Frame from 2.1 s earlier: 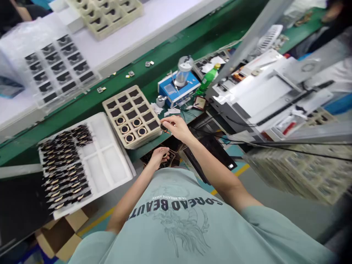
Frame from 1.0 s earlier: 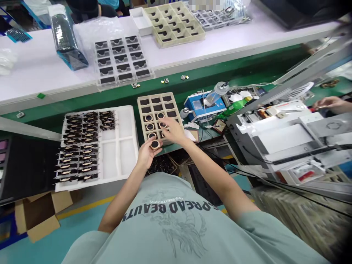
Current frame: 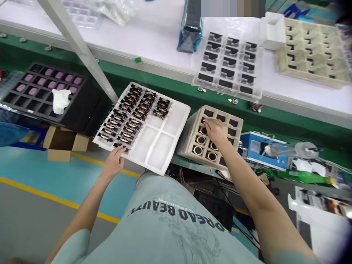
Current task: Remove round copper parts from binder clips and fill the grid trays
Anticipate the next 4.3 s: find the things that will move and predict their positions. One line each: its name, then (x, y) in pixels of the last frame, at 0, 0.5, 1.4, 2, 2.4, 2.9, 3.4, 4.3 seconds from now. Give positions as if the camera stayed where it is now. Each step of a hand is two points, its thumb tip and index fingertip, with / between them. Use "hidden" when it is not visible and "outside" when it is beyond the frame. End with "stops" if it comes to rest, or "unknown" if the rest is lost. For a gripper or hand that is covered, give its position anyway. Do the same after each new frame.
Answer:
round copper ring with black centre: (205, 121) (212, 114) stops
round copper ring with black centre: hidden hidden (221, 167) (246, 181) (238, 172) (214, 183) (211, 196) (217, 187)
round copper ring with black centre: hidden hidden (210, 160) (237, 170) (229, 165) (207, 172) (207, 184) (210, 178)
left hand: (122, 157)/(127, 148) (122, 144)/(124, 146) (226, 170)/(217, 156) (249, 183)/(235, 171) (239, 176)/(226, 165) (213, 183)/(210, 169) (211, 196)/(214, 184) (219, 187)/(214, 177)
right hand: (207, 123)/(204, 121) (212, 124)/(209, 120) (217, 171)/(216, 171) (211, 179)/(209, 184) (207, 187)/(205, 191) (227, 178)/(218, 171) (221, 186)/(215, 181) (210, 190)/(215, 177)

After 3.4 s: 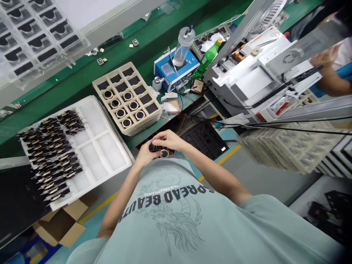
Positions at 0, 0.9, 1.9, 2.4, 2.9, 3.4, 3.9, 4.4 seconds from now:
round copper ring with black centre: (164, 153) (166, 139) (186, 119) (102, 87) (103, 95) (104, 92) stops
round copper ring with black centre: (155, 149) (157, 140) (157, 139) (134, 155) (118, 158) (109, 142) (120, 117) (123, 96)
left hand: (162, 153)/(160, 142) (165, 139)/(160, 135) (162, 131)/(158, 132) (139, 154)/(136, 148) (122, 156)/(121, 152) (108, 141)/(108, 136) (99, 163)/(99, 157) (75, 177)/(75, 182)
right hand: (153, 144)/(153, 143) (164, 147)/(160, 135) (184, 121)/(184, 119) (102, 85)/(100, 87) (105, 98)/(103, 98) (116, 143)/(106, 139) (122, 116)/(120, 114) (125, 94)/(123, 92)

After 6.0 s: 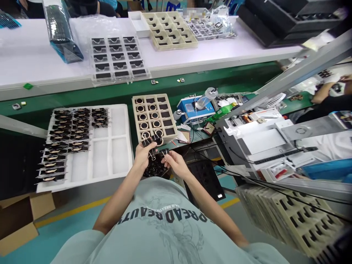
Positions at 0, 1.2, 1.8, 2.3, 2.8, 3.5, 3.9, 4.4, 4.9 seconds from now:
round copper ring with black centre: (159, 139) (166, 161) (167, 170) (156, 157) (193, 152) (202, 142) (164, 114) (148, 103) (150, 100)
round copper ring with black centre: (148, 142) (157, 158) (158, 166) (149, 157) (184, 151) (176, 155) (148, 166) (134, 165) (130, 144)
left hand: (158, 143)/(154, 141) (162, 165)/(159, 151) (164, 171)/(163, 155) (155, 159)/(150, 150) (186, 152)/(183, 149) (181, 152)/(177, 151) (152, 162)/(151, 161) (139, 161)/(139, 160) (134, 145)/(132, 143)
right hand: (165, 156)/(165, 158) (165, 150)/(164, 152) (162, 155)/(162, 156) (167, 157)/(169, 153) (188, 156)/(189, 147) (199, 144)/(197, 139) (165, 116)/(163, 113) (150, 104)/(148, 104) (138, 137)/(133, 129)

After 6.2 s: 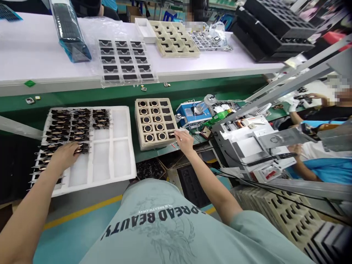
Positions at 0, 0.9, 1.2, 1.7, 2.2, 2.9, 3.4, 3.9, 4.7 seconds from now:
round copper ring with black centre: hidden hidden (154, 146) (165, 153) (165, 155) (147, 158) (164, 169) (178, 163) (197, 155)
round copper ring with black centre: hidden hidden (147, 146) (157, 151) (158, 155) (142, 160) (159, 164) (171, 160) (185, 154)
right hand: (176, 135)/(173, 134) (169, 145)/(166, 142) (159, 154)/(152, 158) (166, 164)/(166, 167) (161, 172)/(159, 175) (164, 165)/(163, 162) (174, 155)/(169, 152) (166, 161)/(164, 160) (197, 157)/(200, 149)

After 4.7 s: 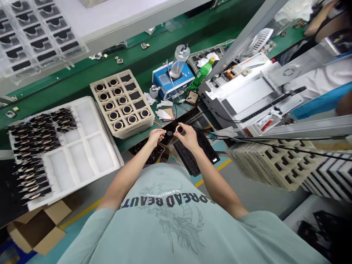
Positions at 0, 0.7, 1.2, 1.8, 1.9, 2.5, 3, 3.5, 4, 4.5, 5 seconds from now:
round copper ring with black centre: (180, 129) (191, 130) (148, 117) (139, 111) stops
round copper ring with black centre: (163, 134) (164, 130) (130, 161) (121, 163) (120, 160) (124, 145) (132, 103) (132, 103) (124, 101) (128, 103) (128, 103)
pair of round copper rings: hidden hidden hidden hidden hidden hidden (33, 205) (36, 200) (50, 170) (115, 147) (115, 141)
black binder clip: hidden hidden hidden hidden hidden hidden hidden hidden hidden (123, 145) (136, 153)
left hand: (167, 132)/(164, 131) (168, 128)/(165, 126) (137, 153)/(136, 152) (127, 154)/(127, 154) (126, 151)/(127, 152) (117, 140)/(124, 143) (35, 207)/(37, 202) (42, 202)/(43, 200) (43, 170)/(56, 169) (104, 147)/(113, 145) (124, 143)/(119, 142)
right hand: (174, 134)/(177, 124) (188, 132)/(188, 128) (150, 117)/(149, 114) (140, 114)/(136, 112) (139, 112)/(135, 111) (130, 139)/(128, 140) (135, 100)/(136, 99) (134, 105)/(135, 106) (132, 106)/(130, 106) (123, 149)/(132, 156) (132, 161)/(135, 157)

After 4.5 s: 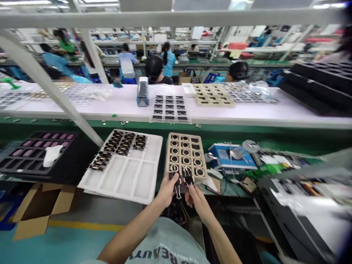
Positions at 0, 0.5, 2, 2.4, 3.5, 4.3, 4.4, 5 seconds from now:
pair of round copper rings: (181, 177) (183, 172) (185, 192) (191, 204) outside outside outside (167, 245)
black binder clip: (189, 180) (193, 195) hidden hidden hidden hidden hidden hidden
small black piece: hidden hidden hidden hidden (129, 219) (123, 225) (121, 227) hidden
left hand: (180, 172)/(178, 174) (190, 179)/(183, 175) (187, 195)/(182, 179) (191, 207)/(191, 186) outside outside outside (174, 247)/(170, 240)
right hand: (188, 183)/(186, 194) (188, 199)/(188, 197) (197, 183)/(193, 182) (192, 190)/(190, 192) unknown

